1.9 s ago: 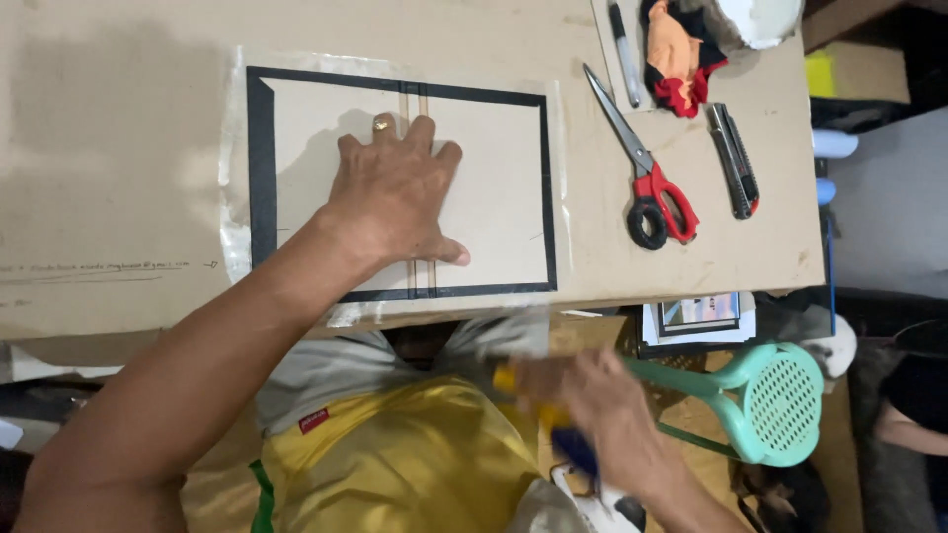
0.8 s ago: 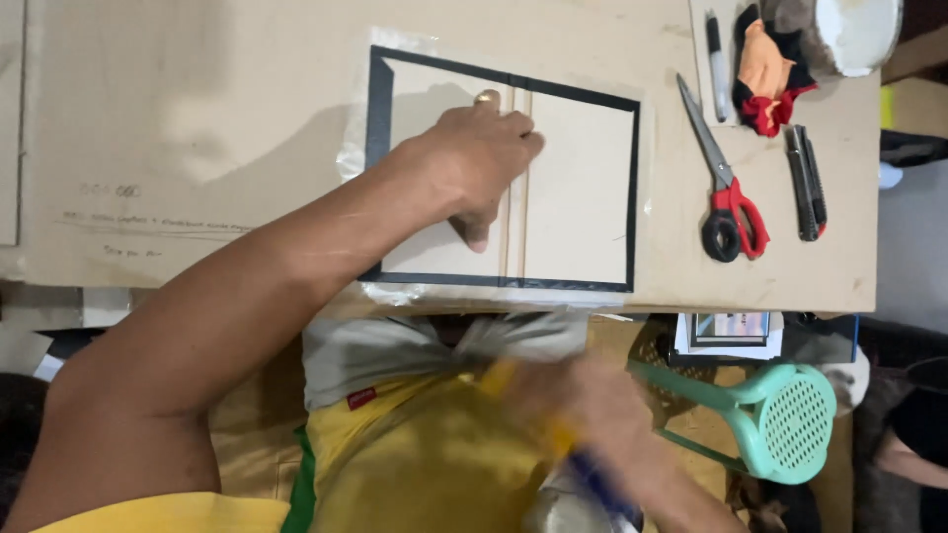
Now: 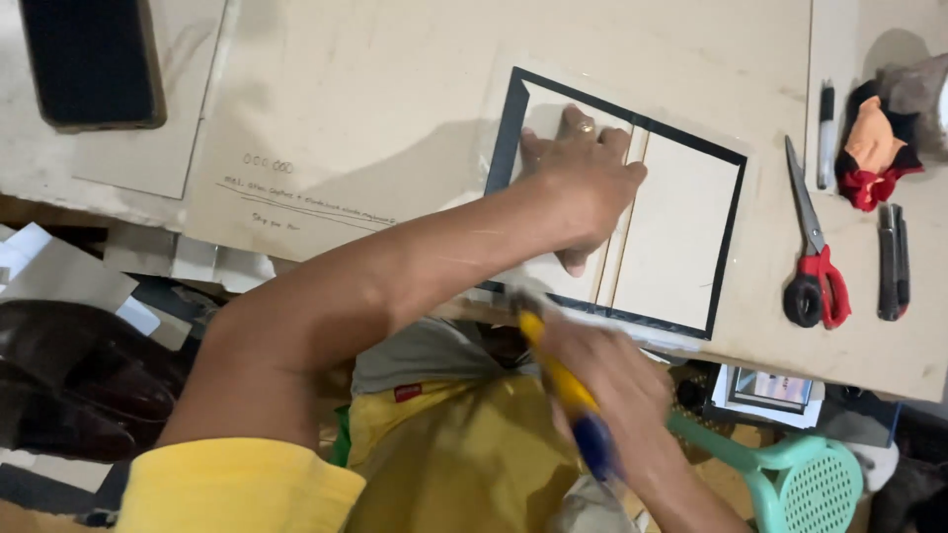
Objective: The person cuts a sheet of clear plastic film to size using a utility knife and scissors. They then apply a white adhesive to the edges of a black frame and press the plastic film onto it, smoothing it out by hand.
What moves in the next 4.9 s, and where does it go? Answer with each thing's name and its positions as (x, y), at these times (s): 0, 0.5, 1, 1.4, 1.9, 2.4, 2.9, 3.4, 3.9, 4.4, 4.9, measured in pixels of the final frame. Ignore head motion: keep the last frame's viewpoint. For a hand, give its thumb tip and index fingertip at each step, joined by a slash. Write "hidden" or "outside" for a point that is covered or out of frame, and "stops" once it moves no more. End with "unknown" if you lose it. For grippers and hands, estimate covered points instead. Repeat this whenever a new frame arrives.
paintbrush with yellow and blue handle: (566, 385) (524, 420) (660, 443) (706, 410) (640, 408) (932, 274) outside outside stops
left hand: (564, 275)/(623, 184) (560, 280)/(625, 182) (563, 260)/(635, 190) (604, 283)/(632, 203) (627, 295)/(649, 212) (626, 366)/(664, 255) (632, 324)/(656, 253) (639, 308)/(676, 248) (612, 301)/(622, 216) (601, 310)/(617, 206) (552, 323)/(552, 183)
right hand: (534, 390)/(525, 382) (494, 424)/(473, 415) (622, 456)/(621, 438) (718, 421)/(709, 395) (624, 413)/(616, 403) outside outside (644, 314)/(666, 231) (667, 286)/(657, 232) (607, 307)/(650, 219) (606, 296)/(632, 221)

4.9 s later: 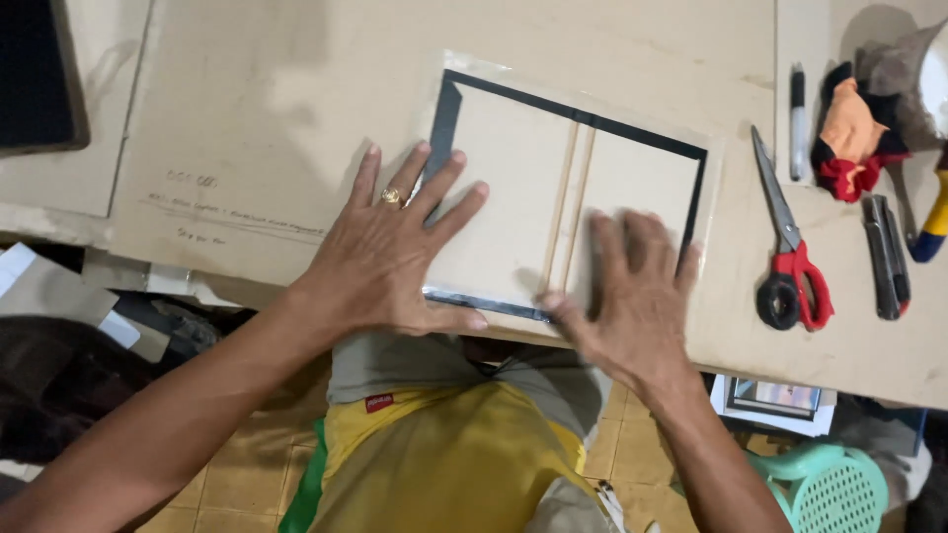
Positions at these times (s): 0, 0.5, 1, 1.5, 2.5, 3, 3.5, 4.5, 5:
black-edged cardboard cover with clear film: (560, 210) (560, 210) (560, 210) (544, 212) (533, 218) (459, 223) (510, 254) (571, 267) (568, 266)
red and black scissors: (791, 249) (791, 249) (791, 249) (791, 249) (791, 249) (791, 249) (799, 250) (520, 471) (537, 502)
left hand: (486, 328)/(487, 184) (450, 275)/(467, 191) (437, 283)/(445, 193) (549, 340)/(564, 189) (557, 105)/(542, 106) (396, 118)/(392, 131) (501, 383)/(505, 377) (418, 370)/(431, 369) (395, 360)/(414, 375)
right hand: (547, 299)/(579, 221) (501, 291)/(496, 220) (499, 291)/(495, 218) (523, 326)/(522, 248) (563, 399)/(553, 386) (473, 346)/(456, 358) (796, 303)/(803, 268) (574, 512)/(532, 496) outside

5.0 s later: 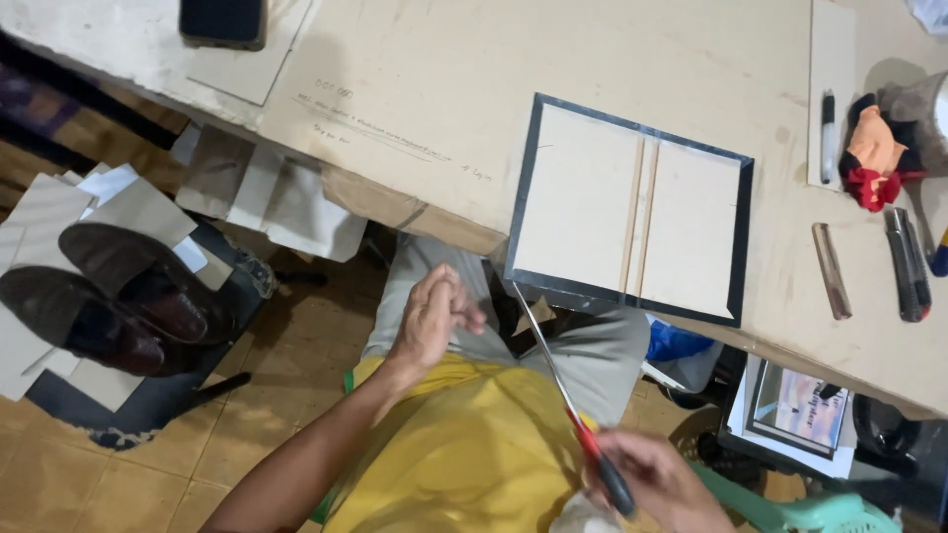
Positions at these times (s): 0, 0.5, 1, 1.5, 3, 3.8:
black-edged cardboard cover with clear film: (631, 210) (622, 220) (609, 232) (600, 229) (598, 230) (557, 234)
red and black scissors: (581, 426) (677, 480) (652, 459) (647, 427) (633, 422) (760, 529)
left hand: (461, 284)/(476, 301) (623, 364)/(604, 312) (655, 374)/(643, 357) (691, 354)/(697, 357) (689, 358)/(693, 356) (661, 370)/(663, 369)
right hand: (605, 469)/(586, 468) (677, 531)/(647, 509) (650, 509)/(609, 476) (633, 467)/(605, 442) (613, 451)/(596, 438) outside

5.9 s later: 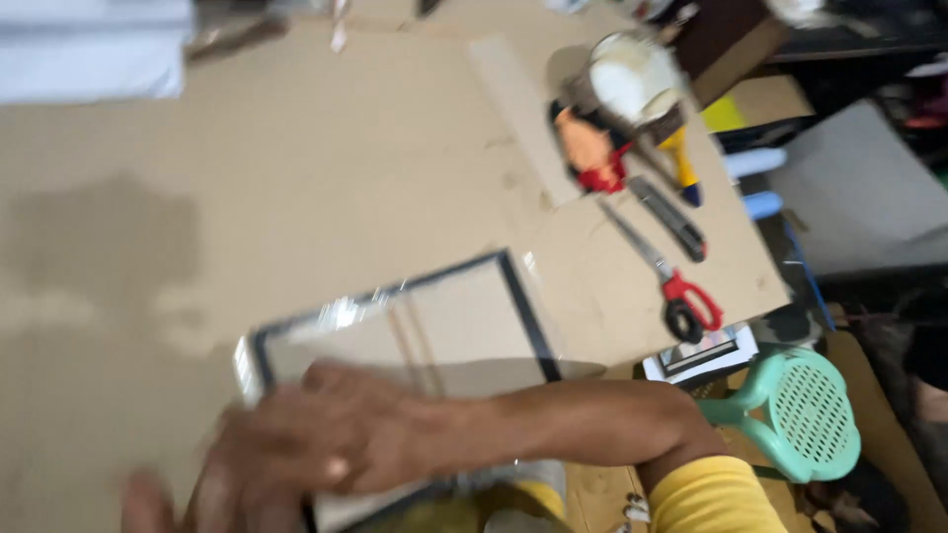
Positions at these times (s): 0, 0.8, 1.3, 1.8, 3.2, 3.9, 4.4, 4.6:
black-edged cardboard cover with clear film: (407, 378) (407, 378) (407, 378) (412, 398) (398, 344) stops
paintbrush with yellow and blue handle: (678, 151) (678, 151) (678, 151) (678, 151) (707, 133) outside outside (562, 500)
right hand: (272, 497)/(222, 477) outside (461, 502)/(460, 502) (605, 396)/(590, 392) (708, 120)/(705, 131) (570, 521)/outside (590, 518)/(566, 502) outside/(546, 502)

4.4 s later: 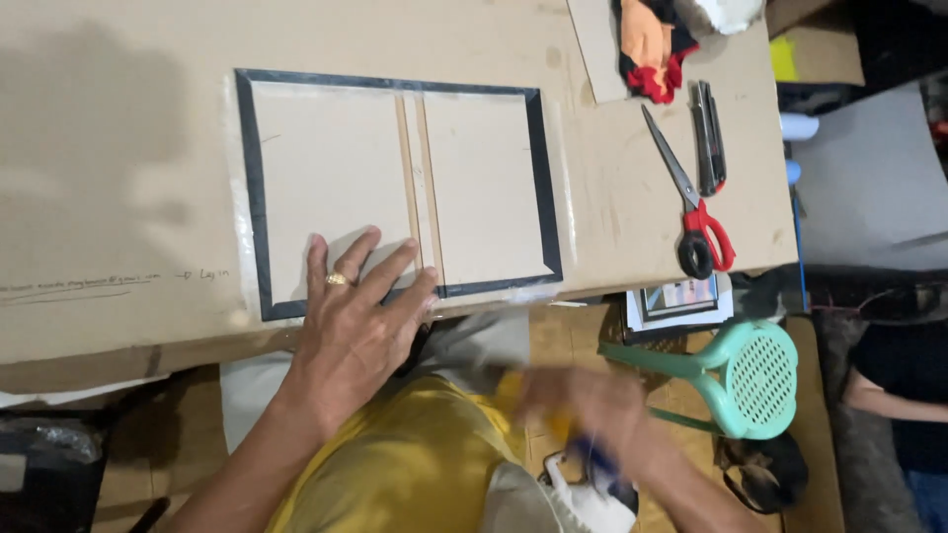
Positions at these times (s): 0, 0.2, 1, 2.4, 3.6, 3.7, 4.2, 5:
black-edged cardboard cover with clear film: (403, 192) (403, 192) (403, 192) (403, 192) (403, 192) (403, 192) (403, 192) (393, 156)
paintbrush with yellow and blue handle: (551, 417) (554, 367) (381, 470) (386, 455) outside (473, 382) (749, 45) (751, 52)
left hand: (423, 296)/(431, 274) (424, 293)/(430, 272) (362, 275)/(368, 195) (389, 243)/(364, 170) (414, 229)/(377, 160) (408, 252)/(395, 191) (444, 303)/(440, 295) (442, 255)/(458, 195)
right hand: (571, 394)/(548, 378) (551, 400)/(535, 368) (411, 453)/(390, 441) (374, 445)/(361, 437) outside (471, 398)/(462, 364) (758, 48)/(736, 35) (493, 262)/(479, 173)

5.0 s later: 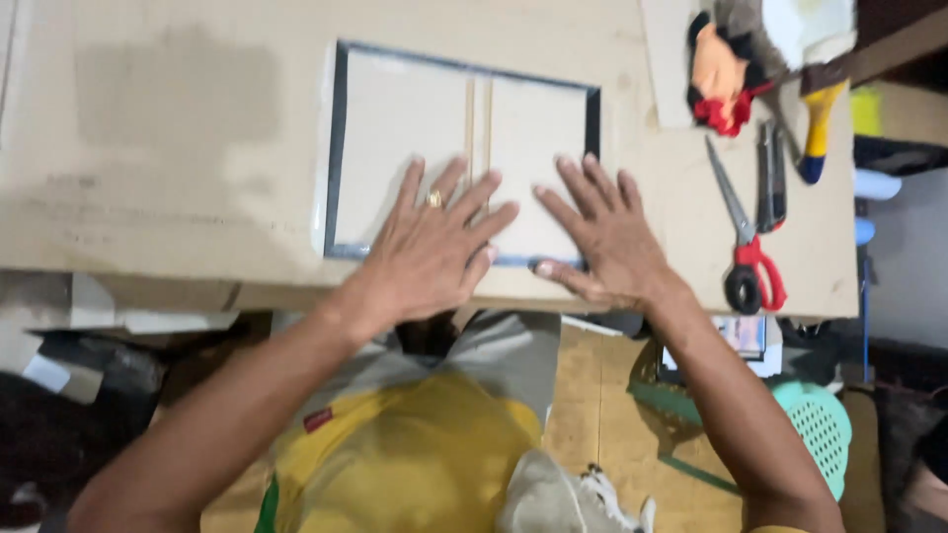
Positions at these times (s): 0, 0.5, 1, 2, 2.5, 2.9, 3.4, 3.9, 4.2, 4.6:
left hand: (494, 255)/(517, 205) (525, 243)/(530, 182) (591, 113)/(592, 82) (470, 128)/(460, 60) (462, 137)/(445, 70) (464, 129)/(453, 80) (448, 131)/(439, 70) (420, 124)/(388, 70) (422, 126)/(414, 66) (417, 123)/(419, 74)
right hand: (538, 271)/(538, 189) (543, 251)/(529, 199) (508, 234)/(512, 164) (479, 239)/(474, 178) (477, 138)/(492, 100) (477, 108)/(484, 73) (474, 109)/(476, 87) (455, 107)/(458, 77) (451, 105)/(455, 67) (440, 110)/(434, 73)

